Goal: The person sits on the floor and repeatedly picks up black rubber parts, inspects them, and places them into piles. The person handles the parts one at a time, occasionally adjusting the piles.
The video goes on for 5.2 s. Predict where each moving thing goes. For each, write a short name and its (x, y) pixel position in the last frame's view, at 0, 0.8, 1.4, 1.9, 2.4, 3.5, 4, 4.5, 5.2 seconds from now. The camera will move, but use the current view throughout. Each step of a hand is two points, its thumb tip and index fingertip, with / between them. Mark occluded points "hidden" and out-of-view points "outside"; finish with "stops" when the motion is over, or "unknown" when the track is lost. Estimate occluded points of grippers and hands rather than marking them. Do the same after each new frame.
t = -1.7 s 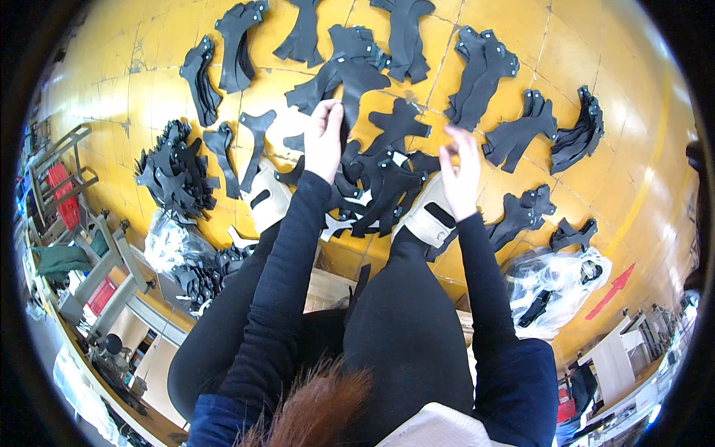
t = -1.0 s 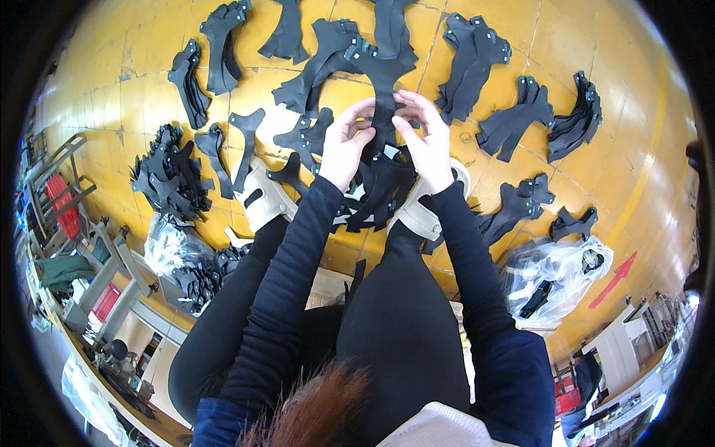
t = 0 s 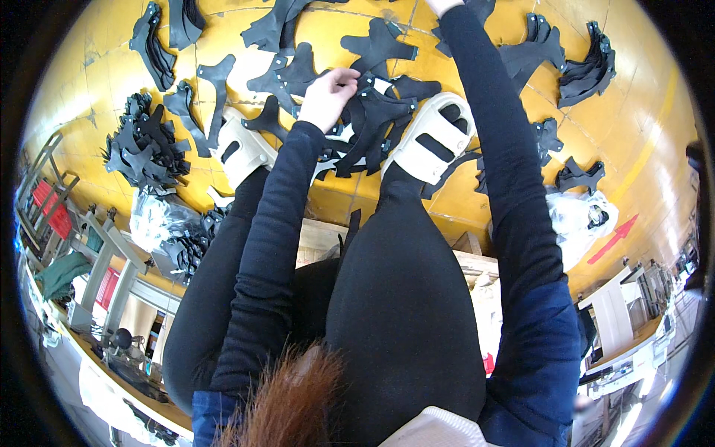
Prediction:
black Y-shaped rubber part: (378, 114) (381, 113) (384, 118) (380, 117) (375, 116) (360, 110) (352, 124) (351, 128) (353, 132)
left hand: (353, 88)/(356, 76) (364, 113)/(365, 99) (369, 115)/(359, 110) (358, 97)/(354, 79) (370, 106)/(375, 98) (346, 119)/(349, 123) (354, 137)/(345, 112) (355, 135)/(348, 113) (335, 131)/(345, 93)
right hand: outside (417, 110)/(413, 100) (418, 106)/(416, 102) (438, 96)/(437, 90) (385, 109)/(381, 88) (383, 132)/(379, 110) (365, 132)/(363, 124) (367, 133)/(367, 128) (369, 143)/(368, 138)

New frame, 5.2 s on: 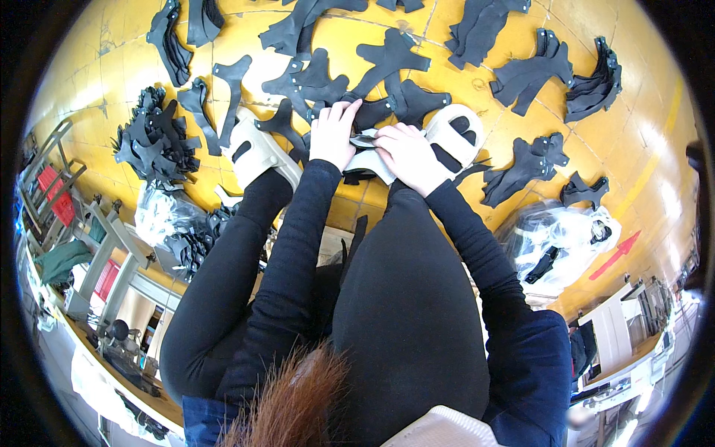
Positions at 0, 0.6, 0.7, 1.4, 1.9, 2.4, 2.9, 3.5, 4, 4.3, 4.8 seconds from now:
black Y-shaped rubber part: (364, 140) (365, 137) (364, 134) (374, 133) (374, 134) (372, 134) (462, 57) (380, 50) (370, 119) (406, 93) outside
black Y-shaped rubber part: hidden hidden hidden hidden hidden hidden hidden hidden hidden (352, 102) (394, 72)
left hand: (346, 137)/(358, 100) (352, 132)/(371, 109) (367, 143)/(379, 126) (386, 148)/(384, 133) (384, 146)/(385, 134) (383, 143)/(380, 133) (368, 155)/(367, 149) (378, 102)/(311, 63) (397, 117)/(397, 108) (377, 115)/(385, 110) (390, 86)/(357, 38)
right hand: (379, 150)/(379, 146) (379, 145)/(378, 140) (381, 141)/(381, 135) (388, 139)/(388, 132) (389, 144)/(390, 136) (400, 144)/(393, 140) (499, 77)/(503, 71) (415, 37)/(405, 31) (414, 119)/(398, 109) (462, 65)/(445, 53) outside

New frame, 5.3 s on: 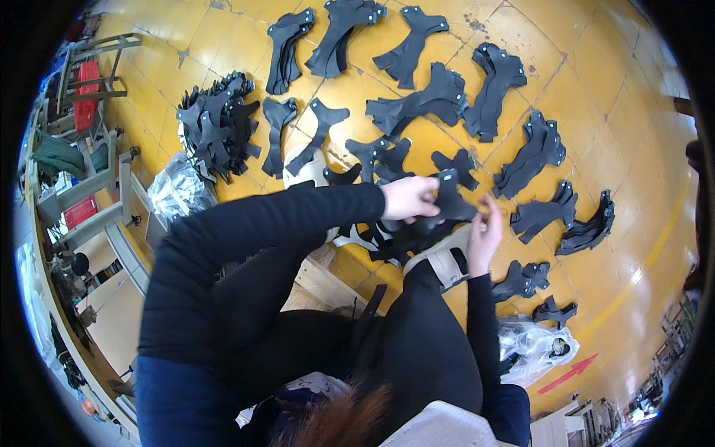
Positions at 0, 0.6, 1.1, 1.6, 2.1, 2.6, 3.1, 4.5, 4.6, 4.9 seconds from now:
black Y-shaped rubber part: (449, 201) (330, 117) (331, 118) (324, 137) stops
black Y-shaped rubber part: hidden (392, 187) (392, 187) (392, 187) (391, 188) (369, 206) (405, 182) (343, 217) (343, 210) (345, 204)
left hand: (434, 211)/(440, 204) (336, 154)/(343, 144) (321, 137)/(316, 125) (316, 152)/(318, 147) (312, 153)/(312, 134) (362, 218)/(375, 203) (363, 206)/(369, 206) (343, 210)/(349, 207) stops
right hand: (478, 215)/(486, 197) (466, 228)/(465, 217) (435, 194)/(431, 187) (441, 198)/(438, 194) (406, 202)/(410, 184) (386, 207)/(382, 202) (424, 185)/(424, 177) (359, 246)/(358, 237) (365, 231)/(366, 223) (384, 204)/(388, 195)

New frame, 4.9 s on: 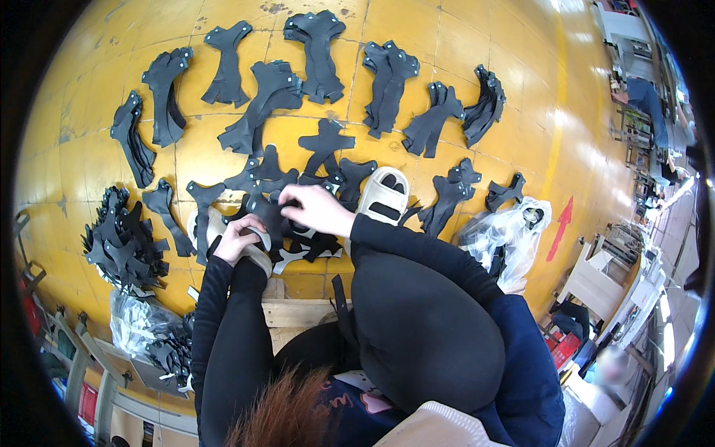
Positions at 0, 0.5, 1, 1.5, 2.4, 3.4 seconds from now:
black Y-shaped rubber part: (260, 237) (262, 239) (257, 232) (258, 237) (253, 229) (206, 199)
black Y-shaped rubber part: (266, 210) (274, 211) (270, 199) hidden hidden (296, 226)
left hand: (258, 241)/(260, 234) (261, 246)/(264, 238) (258, 233)/(258, 228) (254, 225)/(250, 222) (261, 237)/(263, 226) (274, 230)/(277, 221)
right hand: (284, 215)/(283, 205) (288, 215)/(288, 206) (284, 194)/(285, 187) (279, 250)/(274, 246) (279, 241)/(271, 236) (322, 214)/(319, 212)

